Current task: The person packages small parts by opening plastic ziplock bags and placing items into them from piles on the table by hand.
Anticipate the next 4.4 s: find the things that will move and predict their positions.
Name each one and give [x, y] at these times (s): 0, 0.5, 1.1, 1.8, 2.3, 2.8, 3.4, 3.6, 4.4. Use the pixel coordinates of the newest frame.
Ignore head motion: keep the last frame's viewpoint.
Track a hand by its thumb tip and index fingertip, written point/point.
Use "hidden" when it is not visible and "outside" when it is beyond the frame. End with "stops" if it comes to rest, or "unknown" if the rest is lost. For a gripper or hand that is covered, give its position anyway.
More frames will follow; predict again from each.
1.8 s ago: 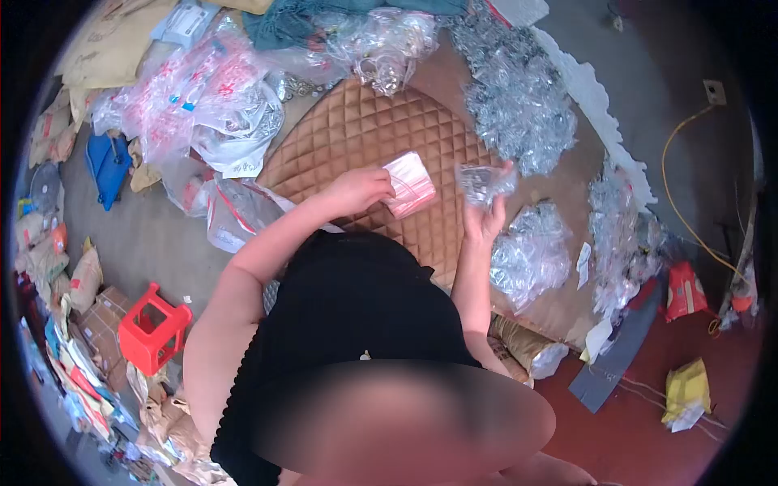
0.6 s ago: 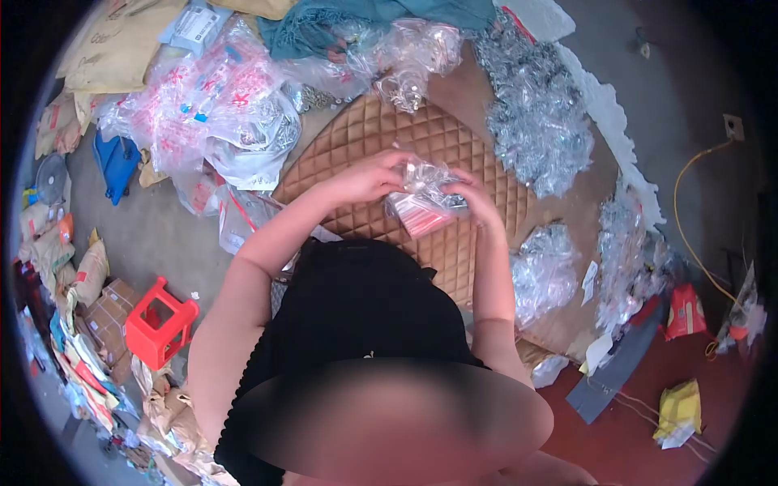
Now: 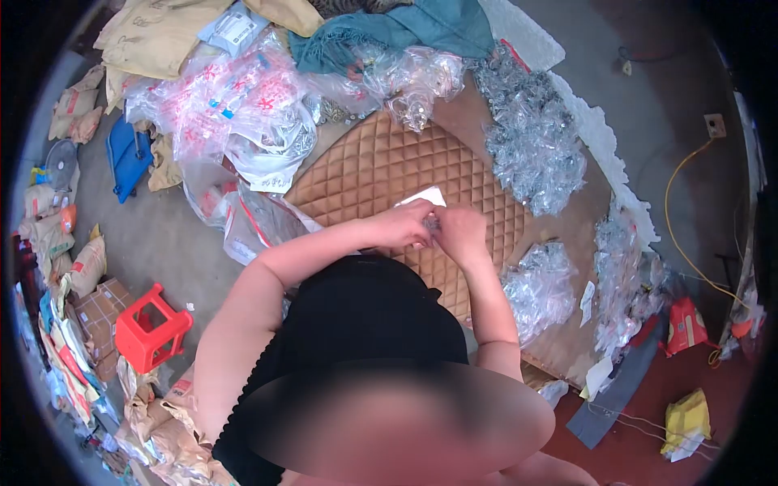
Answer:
clear ziplock bag: [432, 225] [447, 243] [467, 238] hidden hidden hidden hidden hidden hidden
clear ziplock bag: hidden hidden hidden hidden [424, 199] [422, 184] [399, 152] [388, 141] [440, 224]
small packets of metal parts: hidden hidden hidden hidden [552, 158] [520, 100] [419, 124] [440, 124] [443, 226]
left hand: [423, 246]/[431, 245] [430, 253]/[433, 253] [445, 242]/[455, 242] [402, 228]/[399, 225] [409, 197]/[417, 195] [417, 183]/[412, 180] [378, 158]/[390, 146] [365, 170]/[373, 141] [425, 236]/[437, 237]
right hand: [437, 229]/[440, 215] [443, 249]/[442, 233] [469, 254]/[467, 243] [537, 226]/[553, 217] [567, 156]/[566, 154] [510, 99]/[514, 100] [410, 123]/[416, 118] [437, 126]/[443, 122] [444, 240]/[449, 218]

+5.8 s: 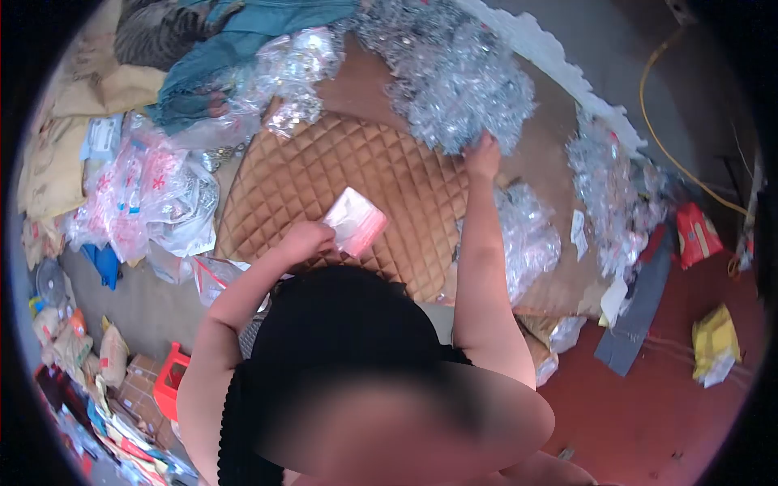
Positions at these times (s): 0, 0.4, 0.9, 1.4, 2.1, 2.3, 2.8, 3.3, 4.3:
clear ziplock bag: [348, 220] [335, 209] [323, 204] [276, 166] [320, 197] [336, 227] [341, 251] [367, 224] [498, 206]
small packets of metal parts: hidden [460, 104] [416, 36] [325, 104] [330, 190] [343, 222] hidden hidden hidden
left hand: [332, 247]/[325, 243] [318, 197]/[319, 197] [308, 200]/[302, 199] [266, 177]/[264, 163] [310, 202]/[317, 195] [333, 251]/[343, 246] [337, 259]/[345, 258] [347, 223]/[358, 205] [335, 242]/[347, 231]
right hand: [467, 146]/[486, 130] [453, 108]/[459, 93] [399, 41]/[419, 38] [319, 99]/[324, 93] [336, 194]/[327, 175] [342, 229]/[331, 208] [348, 239]/[337, 224] [387, 234]/[387, 222] [473, 221]/[481, 206]

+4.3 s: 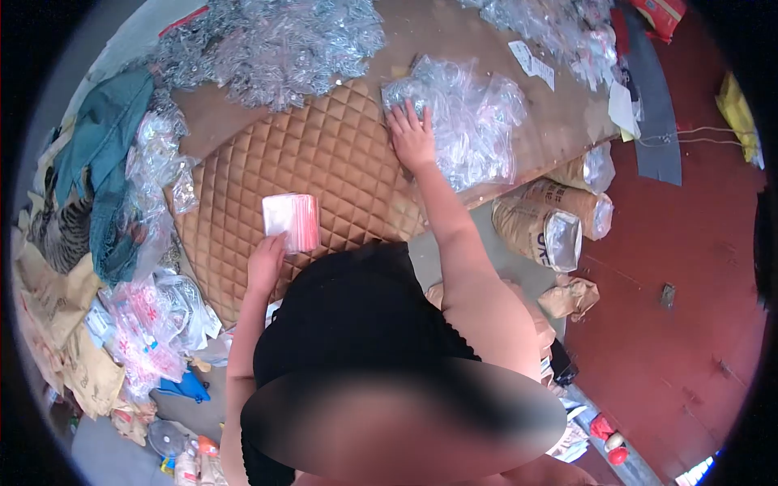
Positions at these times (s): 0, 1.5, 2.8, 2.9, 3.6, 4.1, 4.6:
clear ziplock bag: hidden [280, 229] [209, 216] [210, 218] [218, 222] [258, 245] [275, 248]
small packets of metal parts: hidden hidden [184, 200] [180, 199] [242, 87] hidden hidden
left hand: [284, 252]/[285, 235] [265, 240]/[266, 232] [217, 251]/[202, 232] [220, 251]/[198, 231] [218, 231]/[214, 222] [275, 262]/[280, 253] [266, 252]/[263, 238]
right hand: [395, 132]/[391, 112] [494, 123]/[532, 123] [193, 199]/[178, 191] [190, 191]/[177, 185] [243, 97]/[242, 78] [270, 242]/[260, 238] [306, 241]/[299, 231]

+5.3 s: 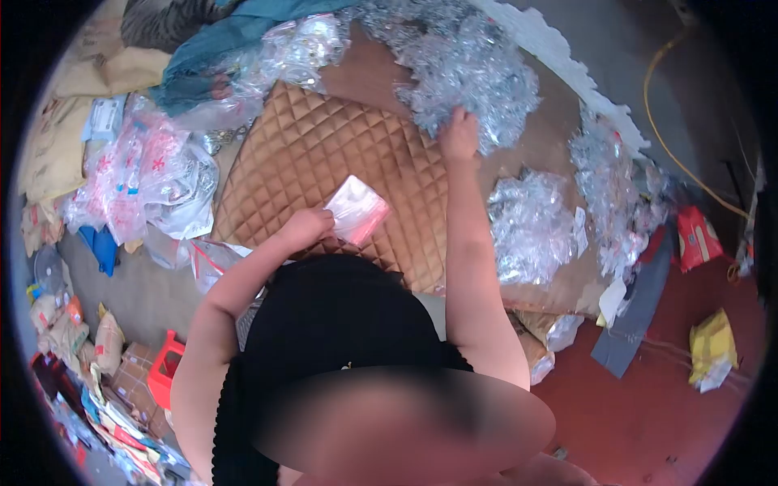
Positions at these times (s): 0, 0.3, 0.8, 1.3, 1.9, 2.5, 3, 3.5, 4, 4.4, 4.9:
clear ziplock bag: [348, 209] [336, 202] [319, 172] [300, 161] [292, 170] [351, 207] [366, 227] [471, 214] hidden hidden hidden
small packets of metal parts: hidden [450, 129] [388, 9] [378, 48] [374, 106] [373, 210] hidden hidden hidden hidden hidden
clear ziplock bag: hidden hidden hidden hidden hidden hidden hidden hidden [348, 209] [324, 191] [308, 172]
small packets of metal parts: hidden hidden hidden hidden hidden hidden hidden hidden hidden [405, 59] [397, 34]
left hand: [331, 236]/[325, 229] [324, 204]/[322, 204] [308, 169]/[304, 167] [285, 152]/[282, 144] [272, 173]/[278, 155] [340, 228]/[349, 223] [356, 246]/[364, 246] [341, 232]/[357, 204] [332, 232]/[327, 229] [310, 185]/[315, 179] [307, 160]/[304, 160]
right hand: [447, 128]/[457, 113] [440, 125]/[446, 117] [386, 18]/[402, 3] [369, 46]/[373, 37] [369, 112]/[373, 102] [360, 228]/[358, 204] [369, 246]/[365, 216] [494, 235]/[496, 228] [430, 124]/[441, 118] [400, 62]/[407, 53] [390, 43]/[405, 28]

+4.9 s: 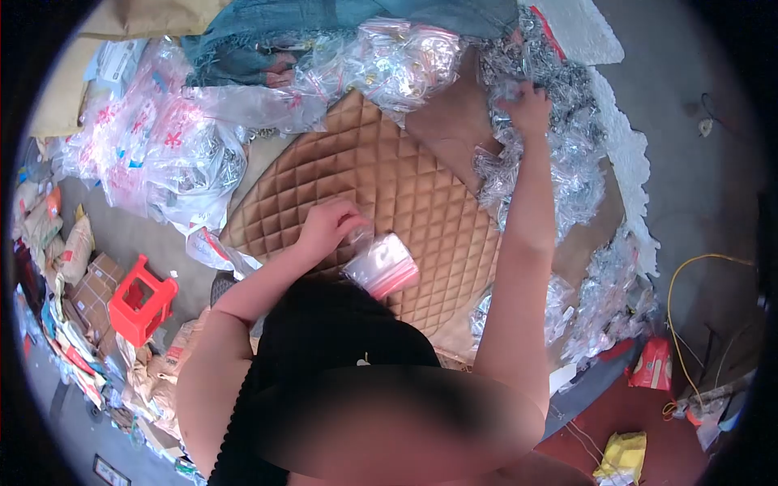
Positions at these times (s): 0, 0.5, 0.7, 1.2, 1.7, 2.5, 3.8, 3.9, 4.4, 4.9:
clear ziplock bag: [359, 237] [340, 232] [335, 205] [362, 224] [385, 322] [517, 305] hidden hidden hidden hidden
small packets of metal parts: [511, 94] [480, 126] [412, 100] [435, 211] [386, 324] hidden hidden hidden hidden hidden
clear ziplock bag: hidden hidden hidden hidden hidden hidden [377, 258] [369, 266] [350, 188] [396, 237]
small packets of metal parts: hidden hidden hidden hidden hidden hidden [513, 132] [521, 148] [411, 116] [429, 258]
left hand: [362, 221]/[358, 218] [348, 222]/[342, 213] [332, 218]/[338, 206] [348, 227]/[358, 218] [364, 331]/[378, 335] [358, 292]/[380, 281] [382, 263]/[373, 252] [372, 263]/[366, 252] [323, 217]/[338, 207] [369, 258]/[387, 251]
right hand: [499, 100]/[521, 91] [469, 127]/[478, 101] [398, 100]/[423, 64] [422, 215]/[437, 193] [387, 334]/[390, 319] [522, 315]/[529, 313] [506, 133]/[507, 129] [518, 142]/[521, 135] [400, 132]/[420, 105] [421, 271]/[427, 251]

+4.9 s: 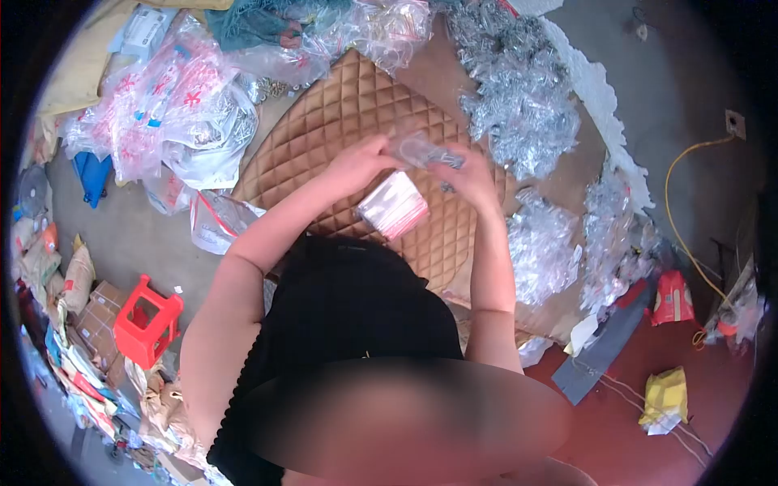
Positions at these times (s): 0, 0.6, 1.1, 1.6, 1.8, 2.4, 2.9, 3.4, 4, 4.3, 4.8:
clear ziplock bag: [405, 146] [419, 223] [469, 235] hidden hidden hidden hidden hidden hidden hidden hidden
small packets of metal parts: [438, 158] [421, 226] hidden hidden hidden hidden hidden hidden hidden hidden hidden
clear ziplock bag: hidden hidden hidden hidden [399, 204] [395, 174] [367, 142] [351, 122] [406, 187] [414, 223] [446, 251]
small packets of metal parts: hidden hidden hidden hidden [523, 136] [470, 56] [457, 59] [403, 73] [429, 185] [416, 225] hidden
left hand: [383, 170]/[398, 161] [398, 240]/[414, 238] [426, 216]/[448, 199] [366, 220]/[365, 215] [372, 222]/[370, 218] [398, 158]/[392, 158] [364, 132]/[362, 122] [322, 143]/[330, 118] [393, 203]/[408, 204] [392, 239]/[406, 243] [427, 259]/[437, 260]
right hand: [433, 169]/[434, 154] [439, 240]/[437, 206] [484, 264]/[482, 255] [516, 176]/[532, 161] [520, 132]/[527, 126] [466, 61]/[474, 49] [454, 56]/[462, 52] [403, 78]/[408, 62] [432, 194]/[428, 179] [425, 237]/[424, 220] [456, 266]/[461, 250]

